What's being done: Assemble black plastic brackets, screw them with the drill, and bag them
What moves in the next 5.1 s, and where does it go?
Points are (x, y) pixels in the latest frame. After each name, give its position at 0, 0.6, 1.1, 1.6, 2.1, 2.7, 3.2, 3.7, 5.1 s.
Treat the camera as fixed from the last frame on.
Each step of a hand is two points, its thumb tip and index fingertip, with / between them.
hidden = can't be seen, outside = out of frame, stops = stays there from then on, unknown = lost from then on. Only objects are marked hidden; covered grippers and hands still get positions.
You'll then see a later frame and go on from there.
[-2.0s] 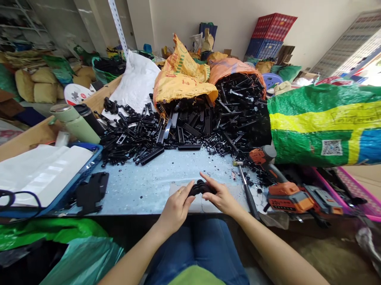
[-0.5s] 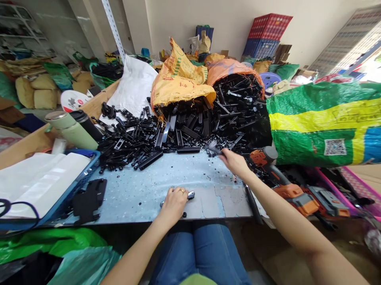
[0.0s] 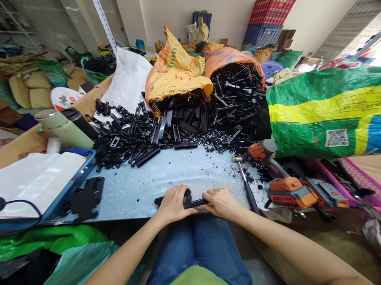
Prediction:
black plastic hinged bracket: (174, 198) (173, 199) (188, 190) (188, 190) (182, 196) (182, 194) (186, 195) (204, 235) (179, 159)
black plastic hinged bracket: (186, 146) (186, 146) (186, 146) (186, 146) (186, 146) (186, 146) (186, 146) (186, 146) (178, 185)
black plastic forked arm: (201, 202) (200, 199) (212, 197) (212, 197) (212, 197) (207, 198) (209, 200) hidden hidden
left hand: (195, 211)/(191, 189) (198, 207)/(193, 192) (210, 152)/(212, 152) (169, 182)/(168, 187) (169, 190)/(166, 195) (170, 189)/(166, 195) (181, 196)/(180, 185) (181, 220)/(195, 228) (134, 149)/(130, 149)
right hand: (200, 206)/(207, 199) (203, 203)/(209, 196) (217, 161)/(217, 159) (212, 149)/(214, 149) (205, 177)/(205, 174) (200, 191)/(201, 188) (203, 207)/(201, 191) (213, 207)/(201, 215) (181, 186)/(181, 175)

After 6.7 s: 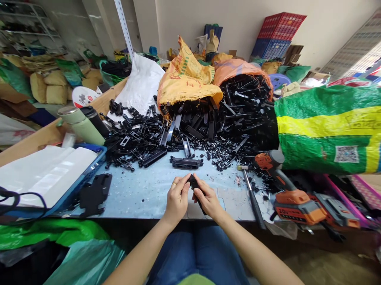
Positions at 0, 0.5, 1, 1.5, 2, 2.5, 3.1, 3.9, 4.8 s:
black plastic hinged bracket: (197, 191) (196, 194) (186, 197) (184, 201) (182, 202) (195, 196) (195, 196) (195, 198) (204, 199)
black plastic forked arm: hidden hidden (212, 207) (209, 214) (207, 207) (217, 202) (220, 204) (220, 204) hidden
left hand: (187, 185)/(191, 176) (193, 192)/(201, 189) (191, 199)/(197, 193) (205, 227)/(200, 199) (203, 214)/(197, 200) (206, 163)/(206, 158) (178, 184)/(183, 184) (179, 199)/(186, 193) (210, 209)/(206, 196)
right hand: (195, 190)/(192, 175) (238, 142)/(249, 136) (217, 208)/(218, 202) (210, 218)/(214, 212) (209, 210)/(213, 208) (219, 206)/(220, 202) (224, 174)/(222, 171) (212, 196)/(209, 197) (216, 208)/(209, 195)

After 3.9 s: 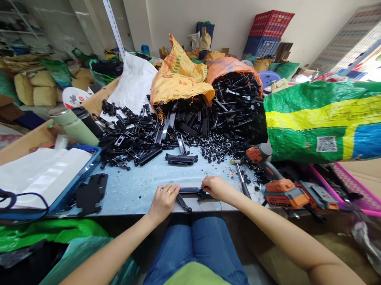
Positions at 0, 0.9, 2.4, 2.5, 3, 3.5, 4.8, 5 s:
black plastic hinged bracket: (190, 191) (198, 192) (179, 164) stops
black plastic hinged bracket: (182, 145) (182, 145) (177, 136) (180, 130) (193, 164) (197, 183) (196, 191) (195, 191)
left hand: (174, 193)/(181, 187) (204, 200)/(200, 190) (190, 161)/(182, 158) (175, 152)/(168, 150) (148, 154)/(144, 150) (181, 178)/(183, 169) (186, 192)/(195, 182) (186, 189)/(194, 184)
right hand: (205, 189)/(203, 189) (210, 200)/(204, 188) (177, 139)/(180, 131) (178, 136)/(181, 127) (193, 171)/(188, 160) (193, 175)/(190, 169) (210, 127)/(213, 124) (209, 128)/(212, 126)

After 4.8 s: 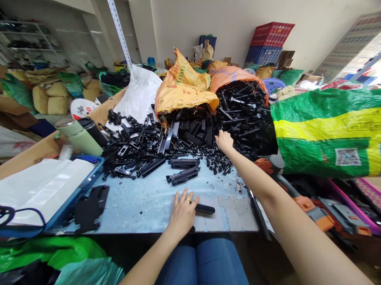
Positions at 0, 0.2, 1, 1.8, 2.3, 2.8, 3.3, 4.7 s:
black plastic hinged bracket: (201, 208) (201, 208) (190, 212) (185, 215) (186, 213) (202, 208) (198, 208) (228, 258)
black plastic forked arm: hidden hidden (216, 205) (212, 220) (213, 214) (228, 213) (228, 213) hidden
left hand: (191, 209)/(200, 198) (190, 206)/(200, 199) (202, 202)/(201, 190) (209, 230)/(204, 211) (211, 223)/(205, 209) (213, 168)/(216, 169) (179, 208)/(183, 205) (200, 250)/(215, 249)
right hand: (215, 137)/(218, 133) (214, 137)/(217, 135) (222, 221)/(217, 211) (219, 228)/(223, 220) (220, 221)/(223, 214) (226, 177)/(227, 175) (226, 184)/(223, 183) (228, 224)/(209, 221)

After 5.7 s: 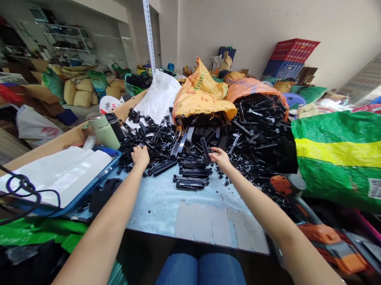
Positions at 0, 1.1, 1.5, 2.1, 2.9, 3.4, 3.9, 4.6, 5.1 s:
black plastic hinged bracket: (205, 150) (218, 212) (216, 214) (231, 230) (270, 263) hidden hidden (216, 204) (217, 213)
black slotted plastic link: hidden (207, 204) (208, 203) (210, 236) (237, 264) hidden hidden hidden hidden
left hand: (148, 150)/(148, 149) (204, 210)/(207, 196) (202, 200)/(207, 191) (207, 234)/(204, 250) (233, 267)/(223, 275) (212, 230)/(213, 218) (155, 164)/(155, 160) (187, 206)/(187, 202) (191, 201)/(188, 192)
right hand: (211, 155)/(212, 150) (218, 208)/(214, 191) (219, 213)/(219, 194) (227, 237)/(221, 213) (254, 278)/(257, 260) unknown

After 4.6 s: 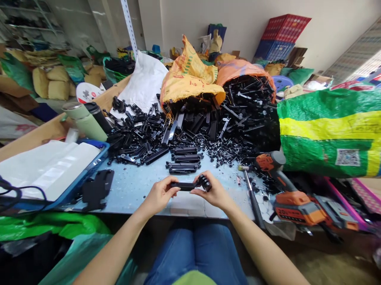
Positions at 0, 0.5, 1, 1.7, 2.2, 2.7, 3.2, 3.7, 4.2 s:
black plastic hinged bracket: (204, 183) (206, 190) (192, 207) (206, 198) (200, 192) (195, 199) (191, 195) (189, 196) (190, 198)
black plastic forked arm: (224, 127) (224, 127) (224, 127) (224, 127) (224, 127) (224, 127) (225, 127) (224, 143) (214, 212)
black slotted plastic link: (183, 186) (187, 184) (190, 184) (190, 190) (192, 186) (182, 203) (183, 207) (183, 210) hidden
left hand: (177, 187)/(178, 184) (182, 183)/(179, 176) (189, 184)/(188, 182) (196, 191)/(197, 181) (195, 188)/(196, 177) (182, 191)/(177, 186) (182, 196)/(174, 192) (181, 201)/(174, 196) (201, 201)/(204, 194)
right hand: (193, 192)/(197, 182) (194, 190)/(200, 185) (189, 206)/(188, 198) (203, 184)/(198, 175) (198, 192)/(196, 176) (211, 157)/(210, 150) (222, 131)/(229, 127) (219, 148)/(219, 146) (219, 217)/(220, 211)

